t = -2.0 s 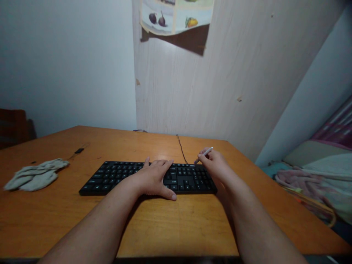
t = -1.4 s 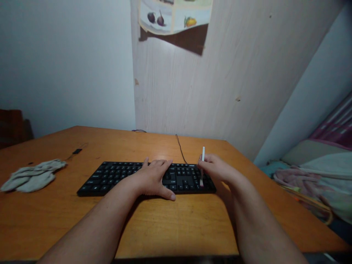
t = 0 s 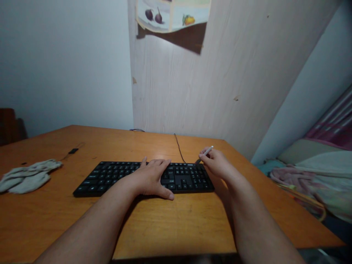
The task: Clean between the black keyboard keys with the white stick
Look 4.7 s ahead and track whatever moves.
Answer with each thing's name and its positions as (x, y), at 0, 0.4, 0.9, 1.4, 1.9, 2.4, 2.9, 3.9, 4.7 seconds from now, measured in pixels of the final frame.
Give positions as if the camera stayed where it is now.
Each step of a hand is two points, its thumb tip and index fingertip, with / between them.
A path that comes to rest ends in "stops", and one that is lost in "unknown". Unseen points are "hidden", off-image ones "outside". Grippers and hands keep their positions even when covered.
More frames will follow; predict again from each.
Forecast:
small white-handled brush: (204, 155) (205, 171) (207, 155) (207, 164) (208, 161) (211, 153) (211, 165) (210, 154) (212, 159)
right hand: (200, 156)/(201, 160) (201, 170)/(204, 175) (204, 156)/(205, 161) (203, 165)/(205, 169) (205, 163)/(207, 168) (207, 154)/(208, 159) (208, 162)/(211, 168) (207, 156)/(208, 158) (210, 160)/(212, 162)

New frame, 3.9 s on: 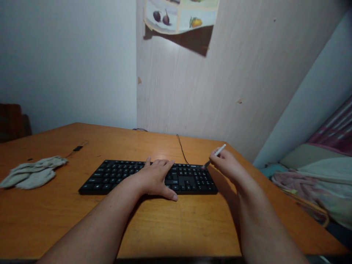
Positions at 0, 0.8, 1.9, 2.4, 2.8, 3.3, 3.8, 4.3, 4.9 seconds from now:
small white-handled brush: (215, 155) (216, 161) (210, 160) (214, 164) (205, 167) (215, 166) (215, 166) (213, 163) (208, 158)
right hand: (211, 158)/(212, 160) (214, 162)/(215, 164) (206, 161)/(208, 164) (212, 165)/(214, 169) (203, 169)/(203, 171) (211, 167)/(213, 171) (211, 165)/(213, 170) (209, 165)/(211, 170) (204, 158)/(205, 162)

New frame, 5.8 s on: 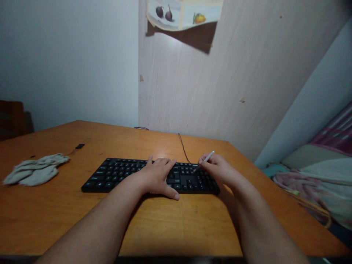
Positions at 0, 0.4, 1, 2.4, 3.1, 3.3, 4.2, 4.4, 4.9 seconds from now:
small white-handled brush: (203, 161) (202, 161) (199, 163) (207, 153) (205, 157) (201, 156) (199, 159) (196, 161) (199, 158)
right hand: (201, 163)/(202, 167) (198, 161)/(199, 165) (195, 164)/(195, 170) (201, 152)/(201, 157) (200, 155)/(201, 160) (198, 155)/(196, 158) (195, 158)/(195, 164) (194, 159)/(195, 166) (195, 157)/(197, 165)

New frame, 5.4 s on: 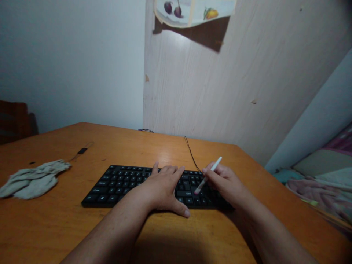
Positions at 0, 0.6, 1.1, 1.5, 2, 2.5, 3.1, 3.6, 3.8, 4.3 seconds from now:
small white-handled brush: (209, 175) (209, 171) (208, 171) (210, 170) (209, 171) (222, 165) (232, 166) (235, 164) (222, 167) (226, 170)
right hand: (205, 168)/(207, 177) (206, 165)/(207, 173) (203, 169)/(202, 176) (203, 169)/(203, 176) (209, 168)/(208, 174) (215, 163)/(217, 170) (227, 163)/(228, 169) (228, 161)/(230, 167) (221, 162)/(223, 169) (222, 166)/(225, 173)

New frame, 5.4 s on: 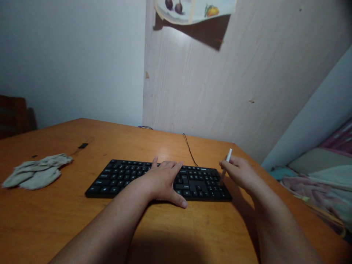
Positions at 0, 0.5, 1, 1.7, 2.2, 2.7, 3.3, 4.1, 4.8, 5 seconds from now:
small white-handled brush: (225, 166) (216, 172) (211, 168) (206, 167) (212, 164) (214, 155) (163, 147) (102, 170) (103, 172) (120, 167)
left hand: (186, 208)/(183, 164) (187, 205)/(184, 165) (186, 206)/(184, 165) (190, 188)/(180, 158) (162, 158)/(149, 150) (132, 154)/(127, 153) (111, 138)/(119, 148) (107, 139)/(129, 152) stops
right hand: (222, 162)/(224, 169) (210, 167)/(211, 174) (205, 167)/(206, 172) (201, 167)/(202, 171) (207, 162)/(207, 166) (208, 153)/(209, 159) (157, 145)/(162, 148) (92, 169)/(103, 174) (96, 170)/(103, 180) (111, 163)/(118, 172)

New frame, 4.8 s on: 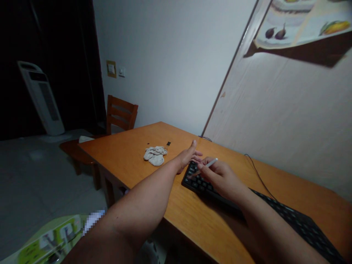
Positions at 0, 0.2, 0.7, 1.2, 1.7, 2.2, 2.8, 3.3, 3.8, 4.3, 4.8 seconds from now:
small white-handled brush: (202, 169) (213, 169) (211, 169) (209, 171) (214, 166) (208, 162) (217, 161) (221, 155) (223, 154) (234, 153) (224, 156)
left hand: (194, 141)/(203, 157) (194, 141)/(204, 157) (194, 141)/(204, 157) (194, 141)/(203, 157) (194, 141)/(203, 157) (194, 141)/(203, 156) (194, 141)/(203, 155) (206, 147)/(207, 159) (209, 152)/(204, 163) (207, 152)/(205, 149) (210, 155)/(208, 165)
right hand: (200, 166)/(200, 174) (207, 164)/(210, 172) (205, 165)/(206, 174) (207, 165)/(207, 173) (209, 161)/(209, 169) (205, 159)/(205, 165) (213, 155)/(213, 164) (223, 150)/(219, 155) (226, 149)/(223, 154) (238, 150)/(236, 153) (227, 152)/(224, 156)

